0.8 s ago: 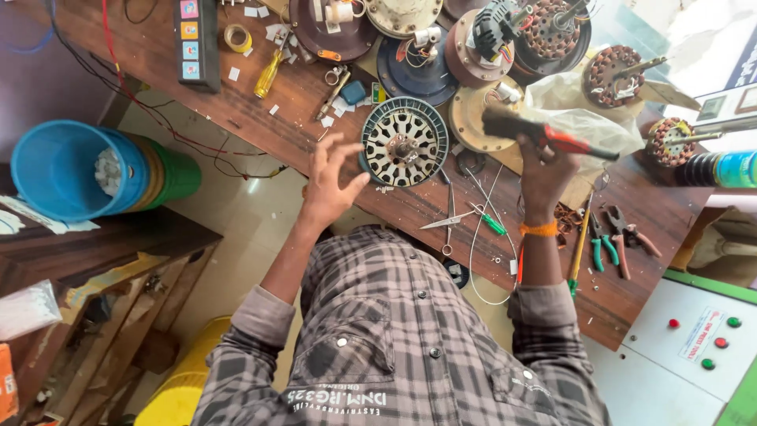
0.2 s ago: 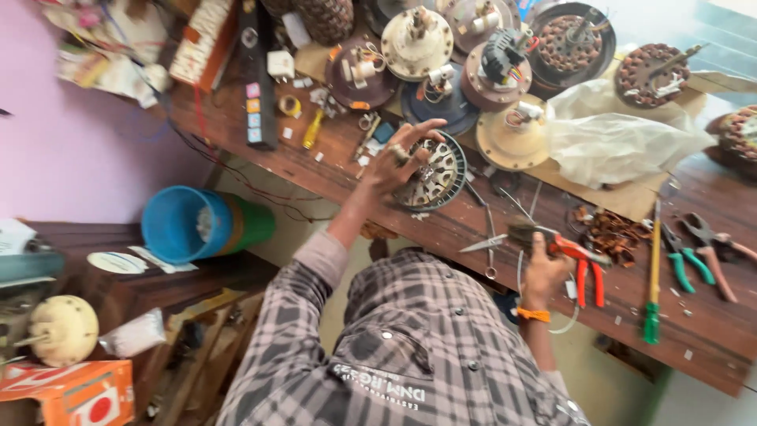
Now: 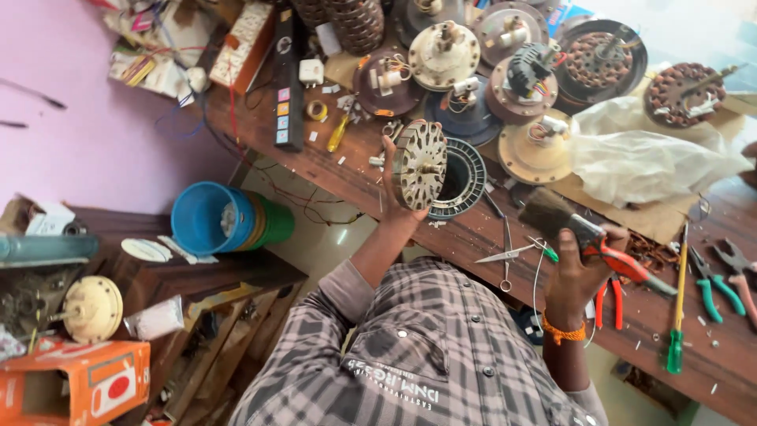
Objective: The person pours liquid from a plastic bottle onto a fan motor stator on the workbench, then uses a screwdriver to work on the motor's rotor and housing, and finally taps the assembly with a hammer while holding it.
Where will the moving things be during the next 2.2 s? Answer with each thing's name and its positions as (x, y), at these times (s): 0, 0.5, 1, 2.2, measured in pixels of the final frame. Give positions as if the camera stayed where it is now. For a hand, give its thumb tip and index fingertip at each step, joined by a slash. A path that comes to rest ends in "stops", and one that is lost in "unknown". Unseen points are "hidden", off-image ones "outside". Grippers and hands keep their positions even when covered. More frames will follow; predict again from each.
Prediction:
round slotted fan motor stator with shaft: (420, 166) (396, 204) (397, 218) (442, 224)
paintbrush with red and black handle: (590, 240) (501, 202) (453, 224) (577, 217)
left hand: (386, 143)/(424, 125) (386, 187)/(407, 165) (394, 205)/(417, 188) (425, 192)/(455, 198)
right hand: (560, 226)/(593, 227) (480, 212)/(479, 192) (446, 211)/(443, 196) (476, 262)/(487, 219)

